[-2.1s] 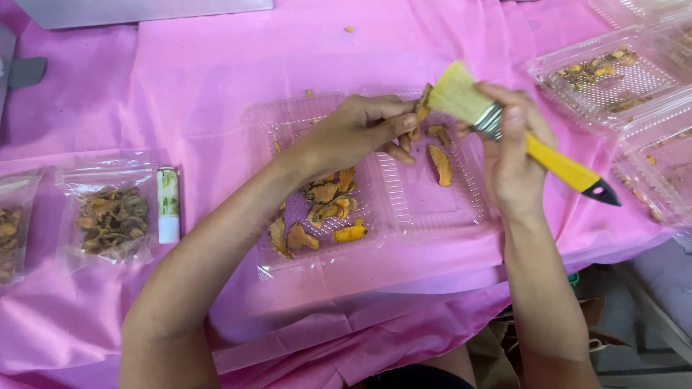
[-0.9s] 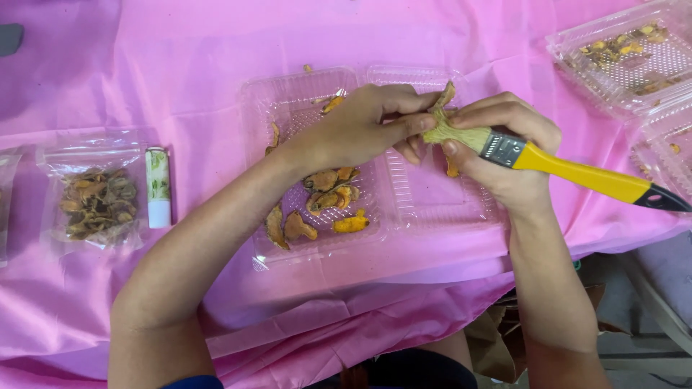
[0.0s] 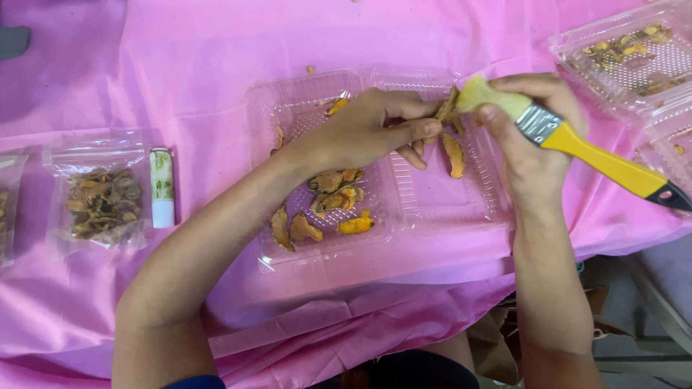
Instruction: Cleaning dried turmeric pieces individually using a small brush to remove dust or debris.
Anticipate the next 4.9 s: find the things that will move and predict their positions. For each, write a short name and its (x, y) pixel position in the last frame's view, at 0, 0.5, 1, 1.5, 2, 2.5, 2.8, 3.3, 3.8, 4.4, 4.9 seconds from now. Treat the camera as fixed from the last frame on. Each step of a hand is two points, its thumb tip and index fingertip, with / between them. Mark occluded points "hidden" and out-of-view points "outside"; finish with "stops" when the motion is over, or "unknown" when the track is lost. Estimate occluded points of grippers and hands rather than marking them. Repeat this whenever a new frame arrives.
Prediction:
yellow-handled paintbrush: (562, 137) (545, 157) (540, 156) (564, 149) (551, 157) (577, 140) (563, 142) (556, 144) (549, 160) (547, 165) (542, 172)
broad dried turmeric slice: (448, 106) (448, 103) (445, 99) (451, 108) (448, 100) (442, 108) (442, 109) (432, 112) (442, 114) (443, 115) (438, 108)
left hand: (438, 127)/(449, 141) (435, 126)/(450, 134) (436, 126)/(453, 125) (438, 134)/(459, 130) (435, 124)/(457, 127) (432, 118)/(431, 147) (439, 122)/(447, 112) (420, 127)/(451, 103) (434, 121)/(451, 134) (435, 125)/(450, 144) (428, 112)/(422, 138)
right hand: (474, 117)/(487, 99) (446, 144)/(455, 125) (470, 115)/(490, 96) (477, 128)/(491, 106) (454, 141)/(465, 119) (508, 98)/(527, 79) (481, 123)/(491, 95) (468, 125)/(480, 101) (457, 148)/(464, 134) (461, 138)/(467, 129) (438, 163)/(443, 151)

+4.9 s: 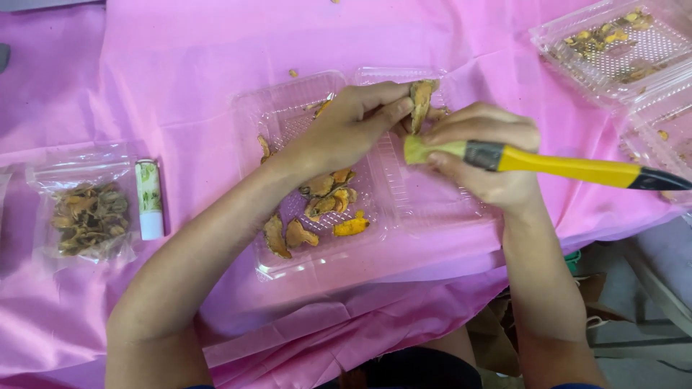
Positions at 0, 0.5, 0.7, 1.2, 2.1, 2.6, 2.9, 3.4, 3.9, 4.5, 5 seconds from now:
yellow-handled paintbrush: (524, 161) (542, 143) (541, 145) (531, 143) (539, 136) (557, 134) (549, 135) (534, 133) (532, 135) (523, 149) (530, 155)
broad dried turmeric slice: (421, 103) (419, 113) (420, 113) (417, 109) (416, 116) (413, 143) stops
left hand: (410, 107)/(405, 133) (412, 112)/(410, 138) (412, 111)/(400, 139) (409, 111)/(406, 139) (409, 107)/(423, 114) (361, 66)/(387, 45) (276, 166)/(312, 143) (288, 157)/(290, 153) (276, 123)/(283, 138) (401, 128)/(384, 135) (410, 146)/(407, 132)
right hand: (423, 157)/(427, 145) (455, 114)/(463, 99) (441, 131)/(447, 117) (440, 130)/(444, 120) (461, 94)/(470, 78) (508, 72)/(516, 64) (497, 76)/(503, 71) (475, 84)/(471, 80) (466, 89)/(462, 87) (439, 134)/(441, 116) (432, 154)/(446, 121)

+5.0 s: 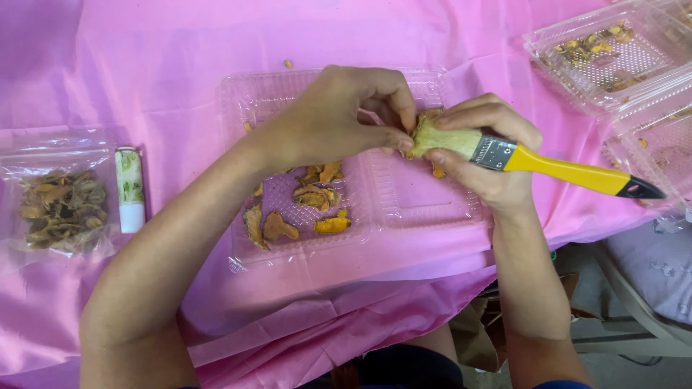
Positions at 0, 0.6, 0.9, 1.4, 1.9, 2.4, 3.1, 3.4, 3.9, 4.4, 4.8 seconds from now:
yellow-handled paintbrush: (526, 160) (538, 156) (538, 160) (527, 162) (519, 162) (533, 148) (534, 155) (536, 152) (540, 153) (537, 164) (520, 173)
small dark-edged turmeric slice: (419, 126) (426, 129) (426, 125) (432, 120) (420, 112) (421, 121) (433, 110) (431, 110) (430, 120) (434, 118) (433, 115)
left hand: (409, 147)/(408, 132) (415, 160)/(413, 135) (414, 152)/(417, 129) (417, 140)/(426, 124) (406, 110)/(417, 115) (415, 113)/(423, 103) (426, 122)/(434, 110) (424, 117)/(434, 104) (424, 129)/(433, 117) (425, 127)/(435, 119) (425, 117)/(434, 107)
right hand: (430, 155)/(445, 123) (446, 156)/(456, 135) (440, 156)/(449, 137) (426, 165)/(432, 150) (433, 140)/(441, 122) (445, 128)/(454, 105) (445, 132)/(458, 108) (435, 135)/(451, 110) (436, 141)/(446, 121) (440, 147)/(449, 125) (424, 160)/(432, 139)

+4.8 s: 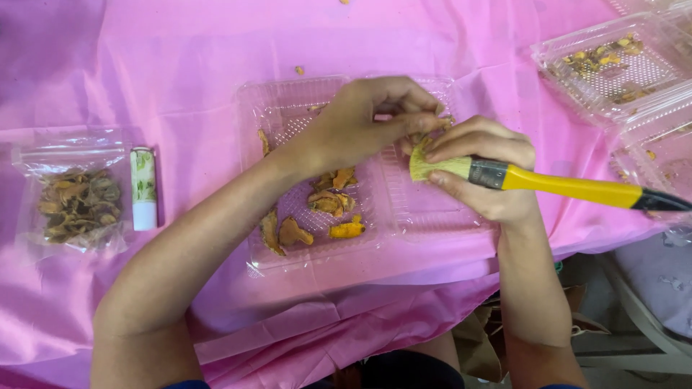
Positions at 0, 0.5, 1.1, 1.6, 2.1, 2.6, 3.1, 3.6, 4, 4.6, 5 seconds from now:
yellow-handled paintbrush: (530, 180) (576, 157) (575, 151) (545, 158) (554, 161) (564, 160) (566, 168) (563, 175) (558, 177) (562, 171) (557, 169)
small dark-edged turmeric slice: (443, 122) (435, 101) (427, 195) stops
rounded orange turmeric slice: hidden hidden hidden (400, 131) (448, 115) (451, 129) stops
left hand: (436, 123)/(445, 113) (428, 102)/(440, 91) (311, 147)/(311, 152) (381, 137)/(389, 146) (438, 127)/(450, 107) (447, 152)/(462, 119) (447, 151)/(461, 125) (442, 150)/(457, 126) (438, 149)/(453, 128) (433, 151)/(457, 134) (436, 147)/(457, 132)
right hand: (434, 166)/(442, 146) (504, 112)/(516, 94) (499, 113)/(513, 97) (456, 149)/(461, 128) (457, 146)/(463, 123) (479, 134)/(488, 121) (473, 144)/(485, 136) (468, 157)/(477, 153) (455, 157)/(462, 151) (458, 151)/(467, 141) (454, 153)/(461, 146)

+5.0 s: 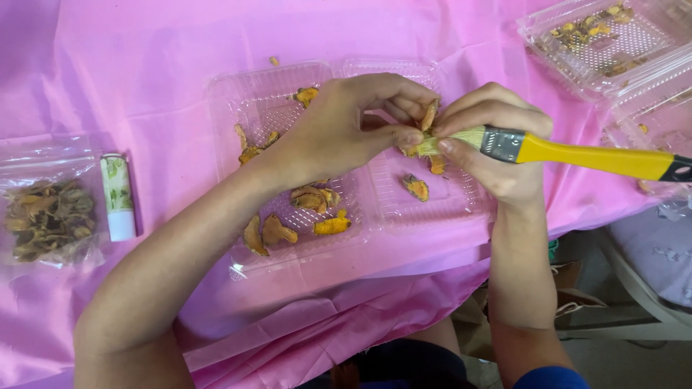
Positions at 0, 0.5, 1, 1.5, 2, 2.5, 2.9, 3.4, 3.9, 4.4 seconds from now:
yellow-handled paintbrush: (544, 150) (556, 141) (547, 146) (543, 146) (548, 143) (550, 150) (536, 153) (567, 134) (559, 131) (555, 130)
rounded orange turmeric slice: (429, 115) (433, 111) (429, 109) (428, 108) (432, 94) (435, 106) (429, 101) (390, 151) stops
left hand: (417, 134)/(438, 117) (424, 139)/(440, 112) (424, 132)/(435, 105) (416, 112)/(431, 100) (422, 107)/(442, 90) (433, 134)/(437, 104) (429, 122)/(428, 109) (389, 87)/(385, 61) (310, 181)/(303, 145) (271, 143)/(285, 146)
right hand: (438, 139)/(445, 131) (448, 130)/(459, 119) (455, 124)/(461, 115) (445, 131)/(453, 115) (454, 117)/(462, 101) (470, 116)/(483, 99) (448, 134)/(452, 116) (494, 90)/(499, 73) (489, 90)/(490, 79) (479, 94)/(484, 78)

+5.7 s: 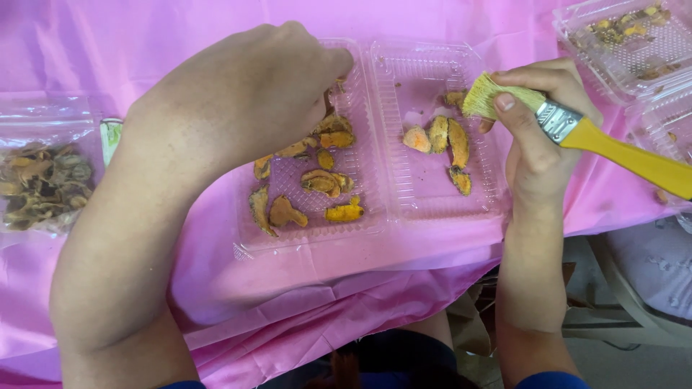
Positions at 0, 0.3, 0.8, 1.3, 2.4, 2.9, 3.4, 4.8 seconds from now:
yellow-handled paintbrush: (584, 134) (587, 135) (579, 142) (586, 142) (575, 149) (576, 141) (589, 132) (593, 143)
curled brown turmeric slice: hidden (413, 79) (468, 80) (469, 96) (464, 102) (464, 103) (465, 102) (476, 91)
left hand: (300, 92)/(290, 107) (397, 79)/(391, 101) (445, 111)/(458, 99) (451, 134)/(473, 87) (462, 142)/(454, 118) (470, 139)/(456, 110) (459, 136)/(463, 119) (468, 118)/(465, 89)
right hand: (499, 94)/(505, 80) (499, 108)/(501, 93) (478, 119)/(485, 96) (496, 103)/(505, 86) (469, 121)/(477, 115) (475, 122)/(482, 112) (502, 98)/(508, 85) (498, 101)/(505, 82)

